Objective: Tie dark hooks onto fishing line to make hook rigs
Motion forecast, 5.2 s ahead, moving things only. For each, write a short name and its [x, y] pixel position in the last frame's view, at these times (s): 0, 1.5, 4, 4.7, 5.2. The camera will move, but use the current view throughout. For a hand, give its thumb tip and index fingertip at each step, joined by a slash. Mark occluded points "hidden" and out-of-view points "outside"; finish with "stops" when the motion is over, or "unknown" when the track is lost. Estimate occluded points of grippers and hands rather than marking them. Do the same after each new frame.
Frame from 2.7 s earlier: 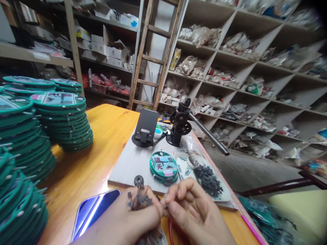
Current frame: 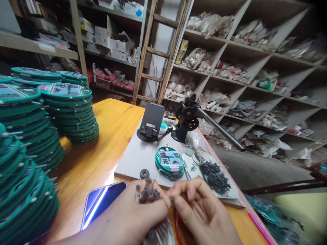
bunch of line rigs with dark beads: [148, 194] [147, 197] [152, 198] [137, 169] [143, 178]
left hand: [177, 201]/[163, 209] [171, 207]/[160, 210] [178, 207]/[164, 207] [154, 163]/[159, 164] [157, 171]/[159, 172]
right hand: [177, 194]/[188, 203] [178, 198]/[187, 206] [180, 197]/[186, 199] [161, 236]/[153, 232] [175, 204]/[170, 211]

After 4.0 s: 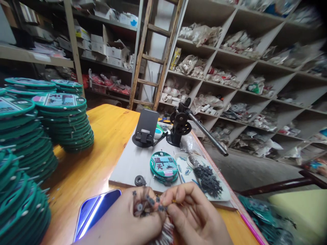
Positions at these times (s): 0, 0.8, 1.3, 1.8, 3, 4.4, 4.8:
bunch of line rigs with dark beads: [146, 204] [131, 176] [136, 184] [140, 194] [136, 189] [143, 201] [147, 202]
small dark rig piece: hidden hidden [163, 207] [171, 201] hidden hidden hidden
left hand: [171, 212]/[157, 213] [147, 169]/[151, 171] [150, 178]/[152, 178] [165, 190]/[158, 199] [158, 185]/[153, 187] [166, 198]/[159, 203] [175, 201]/[161, 215]
right hand: [171, 202]/[178, 204] [155, 244]/[148, 240] [168, 209]/[163, 217] [177, 198]/[171, 202] [182, 210]/[173, 218] [174, 208]/[164, 208] [178, 208]/[168, 214]

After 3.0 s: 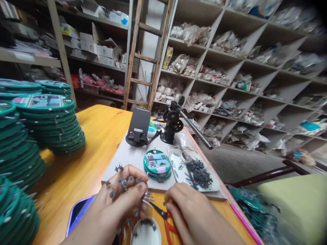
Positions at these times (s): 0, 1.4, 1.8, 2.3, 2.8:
bunch of line rigs with dark beads: [128, 187] [134, 198] [138, 198] [134, 199] [135, 201]
left hand: [149, 182]/[144, 184] [157, 193]/[151, 199] [165, 196]/[153, 210] [157, 201]/[146, 212] [158, 199]/[149, 211]
right hand: [175, 204]/[167, 213] [166, 203]/[156, 204] [169, 203]/[159, 208] [158, 201]/[162, 192] [158, 198]/[160, 197]

